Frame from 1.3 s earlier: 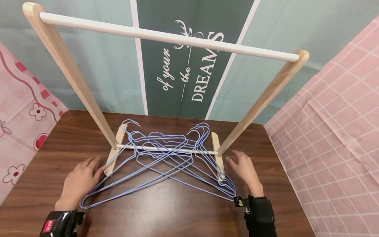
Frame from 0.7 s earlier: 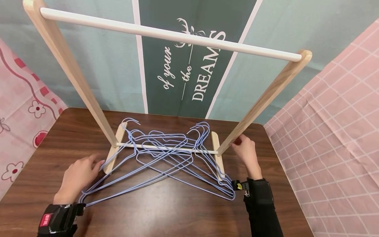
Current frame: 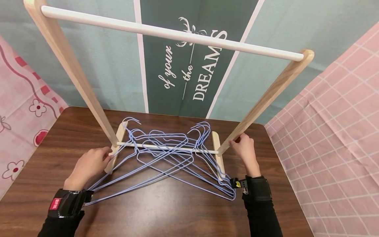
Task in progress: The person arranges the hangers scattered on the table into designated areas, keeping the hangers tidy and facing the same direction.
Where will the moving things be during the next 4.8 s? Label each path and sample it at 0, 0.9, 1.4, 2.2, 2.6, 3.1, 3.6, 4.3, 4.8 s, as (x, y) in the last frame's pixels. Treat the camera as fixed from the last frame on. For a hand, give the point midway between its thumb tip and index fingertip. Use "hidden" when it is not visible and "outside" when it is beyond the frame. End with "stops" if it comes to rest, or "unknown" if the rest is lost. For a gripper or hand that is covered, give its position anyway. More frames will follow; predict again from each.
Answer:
blue wire hanger: (134, 157) (135, 156) (135, 156) (133, 156) (134, 157) (133, 157) (132, 157) (126, 152) (120, 146)
left hand: (113, 156) (122, 149) (123, 147) (124, 149) (124, 152) (125, 153) (122, 156) (114, 149) (109, 145)

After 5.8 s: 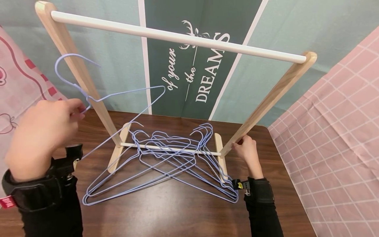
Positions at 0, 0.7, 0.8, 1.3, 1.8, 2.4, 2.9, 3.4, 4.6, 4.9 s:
blue wire hanger: (101, 120) (88, 102) (86, 99) (81, 85) (86, 88) (90, 93) (88, 93) hidden (87, 96) (87, 96)
left hand: (81, 115) (61, 94) (59, 90) (57, 75) (61, 76) (73, 83) (73, 82) unknown

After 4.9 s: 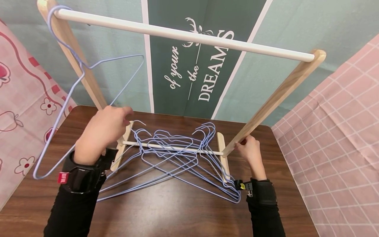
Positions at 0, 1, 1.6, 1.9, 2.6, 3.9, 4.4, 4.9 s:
left hand: (131, 120) (133, 144) (135, 145) (135, 146) (134, 148) (132, 149) (133, 148) (133, 146)

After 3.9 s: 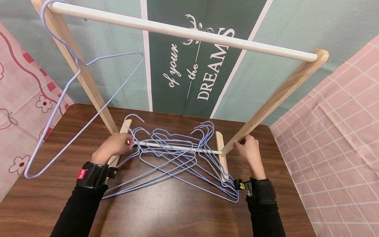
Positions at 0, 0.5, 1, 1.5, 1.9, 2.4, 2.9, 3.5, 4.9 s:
blue wire hanger: (140, 157) (141, 156) (140, 154) (137, 150) (134, 147) (130, 142) (127, 139) (121, 127) (94, 86)
left hand: (130, 148) (131, 147) (131, 145) (130, 143) (127, 141) (123, 137) (119, 135) (114, 118) (78, 77)

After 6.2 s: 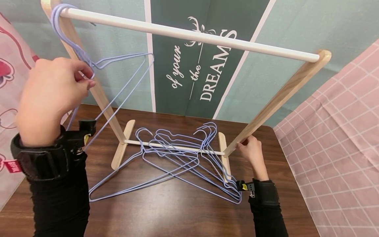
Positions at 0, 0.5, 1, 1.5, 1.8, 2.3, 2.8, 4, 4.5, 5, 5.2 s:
left hand: (91, 77) (88, 76) (91, 78) (110, 92) (119, 100) (129, 115) (135, 129) (139, 154) (140, 157) stops

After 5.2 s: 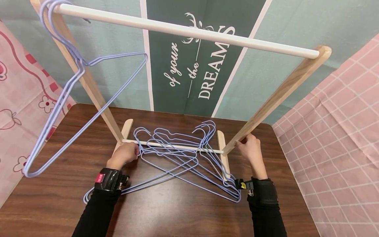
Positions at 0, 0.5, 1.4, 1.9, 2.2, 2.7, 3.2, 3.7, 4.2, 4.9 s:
blue wire hanger: (144, 165) (144, 165) (143, 166) (142, 164) (142, 164) (143, 164) (143, 165) (139, 159) (134, 153) (130, 148)
left hand: (138, 159) (137, 158) (137, 159) (134, 159) (134, 159) (134, 159) (135, 160) (133, 157) (129, 152) (125, 144)

